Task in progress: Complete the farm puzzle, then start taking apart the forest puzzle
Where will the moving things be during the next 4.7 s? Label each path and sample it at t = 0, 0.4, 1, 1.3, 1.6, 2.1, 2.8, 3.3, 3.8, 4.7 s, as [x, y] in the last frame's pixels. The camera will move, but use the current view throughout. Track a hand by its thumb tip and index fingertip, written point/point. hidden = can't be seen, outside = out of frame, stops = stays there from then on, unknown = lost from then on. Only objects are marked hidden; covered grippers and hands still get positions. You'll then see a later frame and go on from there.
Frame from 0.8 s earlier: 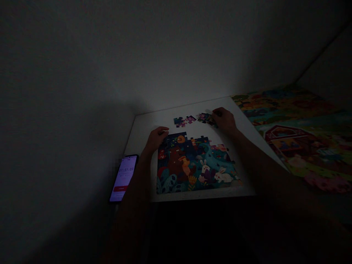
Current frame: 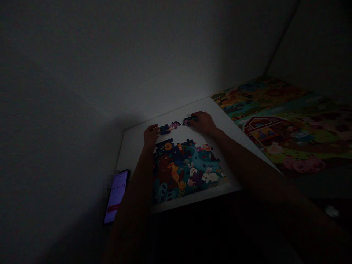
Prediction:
orange lion puzzle piece: [168, 145] [168, 145] [168, 145] [168, 145] [168, 145] [168, 146] [170, 139] [175, 126] [191, 116] [192, 119]
left hand: [159, 128]/[159, 126] [161, 136]/[163, 133] [167, 143]/[167, 141] [165, 142]/[167, 141] [166, 142]/[167, 140] [164, 141]/[166, 138] [158, 142]/[162, 140] [161, 143]/[163, 142] stops
right hand: [189, 121]/[190, 116] [188, 126]/[187, 118] [182, 134]/[182, 132] [178, 142]/[179, 141] [176, 145]/[176, 143] [172, 147]/[173, 145] [172, 140]/[176, 140] [179, 128]/[182, 129] [190, 117]/[196, 113] [192, 119]/[195, 116]

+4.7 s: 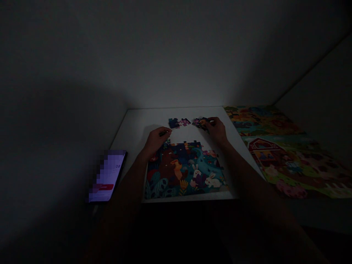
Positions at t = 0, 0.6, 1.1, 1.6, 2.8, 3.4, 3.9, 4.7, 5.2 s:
navy and teal puzzle piece: [166, 132] [163, 128] [167, 124] [174, 122] [169, 125] stops
pink and teal puzzle piece: hidden [209, 152] [209, 152] [209, 152] [209, 152] [209, 152] [208, 149] [205, 143] [207, 144]
blue leaf corner puzzle piece: [150, 191] [150, 191] [150, 191] [150, 191] hidden hidden hidden [152, 184] [155, 166]
left hand: [170, 132]/[171, 132] [160, 126]/[160, 122] [165, 124]/[165, 120] [170, 125]/[174, 124] [165, 202]/[163, 174] [164, 192]/[163, 176] [162, 193]/[163, 177] [159, 181]/[163, 173] [162, 160]/[160, 160]
right hand: [204, 122]/[207, 120] [202, 121]/[204, 122] [202, 122]/[203, 123] [203, 121]/[203, 123] [205, 137]/[202, 136] [207, 158]/[208, 148] [206, 156]/[209, 149] [207, 149]/[208, 148] [208, 149]/[211, 148]

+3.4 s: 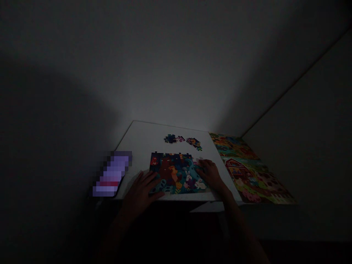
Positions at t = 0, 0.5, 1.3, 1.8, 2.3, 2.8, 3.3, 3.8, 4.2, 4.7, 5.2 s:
pink and teal puzzle piece: [197, 161] [197, 160] [196, 157] [198, 157] [199, 155] [202, 141] [205, 140] [204, 140] [205, 140] [200, 140] hidden
blue leaf corner puzzle piece: hidden hidden [153, 183] [156, 168] [158, 169] [158, 166] [167, 148] [172, 133] [174, 137] [171, 137] hidden
left hand: [162, 193]/[161, 180] [158, 195]/[161, 180] [159, 182]/[162, 176] [164, 165]/[160, 166] [162, 163]/[158, 167] [163, 159]/[159, 163] [170, 143]/[166, 145] [175, 131]/[174, 129] [174, 138]/[174, 137] [174, 142]/[173, 139] [174, 143]/[175, 139]
right hand: [197, 169]/[198, 161] [196, 167]/[198, 162] [197, 161]/[198, 161] [198, 161]/[200, 161] [200, 160]/[198, 158] [200, 142]/[200, 140] [203, 139]/[203, 139] [201, 140]/[202, 138] [203, 140]/[202, 139] [198, 142]/[200, 137] [186, 144]/[189, 137]

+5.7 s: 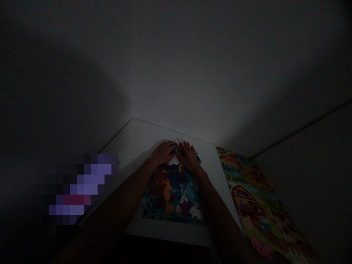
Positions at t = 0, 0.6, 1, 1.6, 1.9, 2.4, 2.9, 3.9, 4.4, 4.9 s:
teal puzzle piece: [199, 197] [199, 197] [199, 197] [199, 197] [199, 197] [199, 197] [200, 195] [204, 197] [201, 193] [200, 184]
left hand: [174, 153]/[178, 147] [177, 153]/[181, 149] [185, 166]/[184, 164] [162, 158]/[162, 161] [143, 176]/[146, 169] [140, 190]/[143, 183] [141, 188]/[148, 181] [147, 186]/[151, 180] stops
right hand: [177, 154]/[179, 144] [194, 171]/[193, 168] [196, 177]/[195, 175] [196, 201]/[198, 190] [196, 201]/[200, 190] [195, 201]/[200, 192] [197, 199]/[201, 192] [204, 199]/[207, 195] [203, 196]/[204, 189] [202, 184]/[202, 178]

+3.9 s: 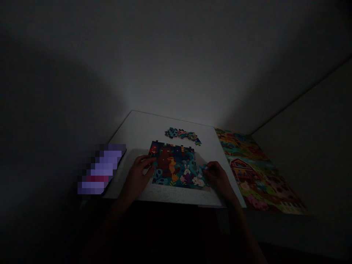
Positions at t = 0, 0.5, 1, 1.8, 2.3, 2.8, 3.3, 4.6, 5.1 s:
teal puzzle piece: [205, 169] [201, 167] [200, 159] [200, 135] [197, 135] [195, 135] stops
red and teal edge puzzle piece: [152, 165] [153, 165] [152, 164] [153, 164] [157, 156] [184, 131] [184, 133] stops
left hand: [153, 165]/[156, 160] [154, 165]/[158, 162] [152, 164]/[157, 161] [151, 163]/[155, 160] [156, 154]/[158, 152] [181, 131]/[186, 130] [182, 133]/[187, 134] unknown
right hand: [204, 170]/[207, 167] [203, 168]/[204, 163] [201, 159]/[202, 155] [201, 132]/[202, 130] [198, 134]/[199, 131] [198, 136]/[198, 132] [199, 136]/[198, 133] [201, 146]/[199, 145] [199, 179]/[200, 169]

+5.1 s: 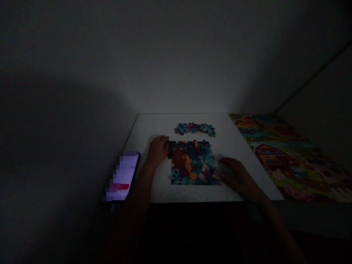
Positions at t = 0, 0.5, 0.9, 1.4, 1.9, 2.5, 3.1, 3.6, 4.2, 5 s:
white rabbit corner puzzle piece: [218, 178] [218, 178] [220, 178] [220, 176] [222, 170] [224, 166] [215, 122] [214, 124] [213, 124] [210, 124]
navy puzzle piece with red figure: [167, 147] [167, 147] [168, 145] [168, 144] [170, 143] [171, 141] [167, 139] [167, 139] [167, 138] [191, 123]
left hand: [167, 143]/[170, 138] [169, 143]/[169, 140] [170, 142]/[169, 140] [169, 142]/[170, 140] [173, 142]/[174, 141] [173, 142]/[174, 140] [170, 139]/[172, 138] [171, 138]/[172, 139] [170, 136]/[170, 138] [190, 124]/[191, 120]
right hand: [220, 174]/[219, 163] [217, 180]/[218, 167] [218, 180]/[219, 166] [218, 179]/[219, 166] [218, 173]/[222, 162] [223, 164]/[224, 160] [213, 119]/[216, 117] [214, 122]/[215, 121] [213, 121]/[214, 121] [209, 125]/[208, 122]

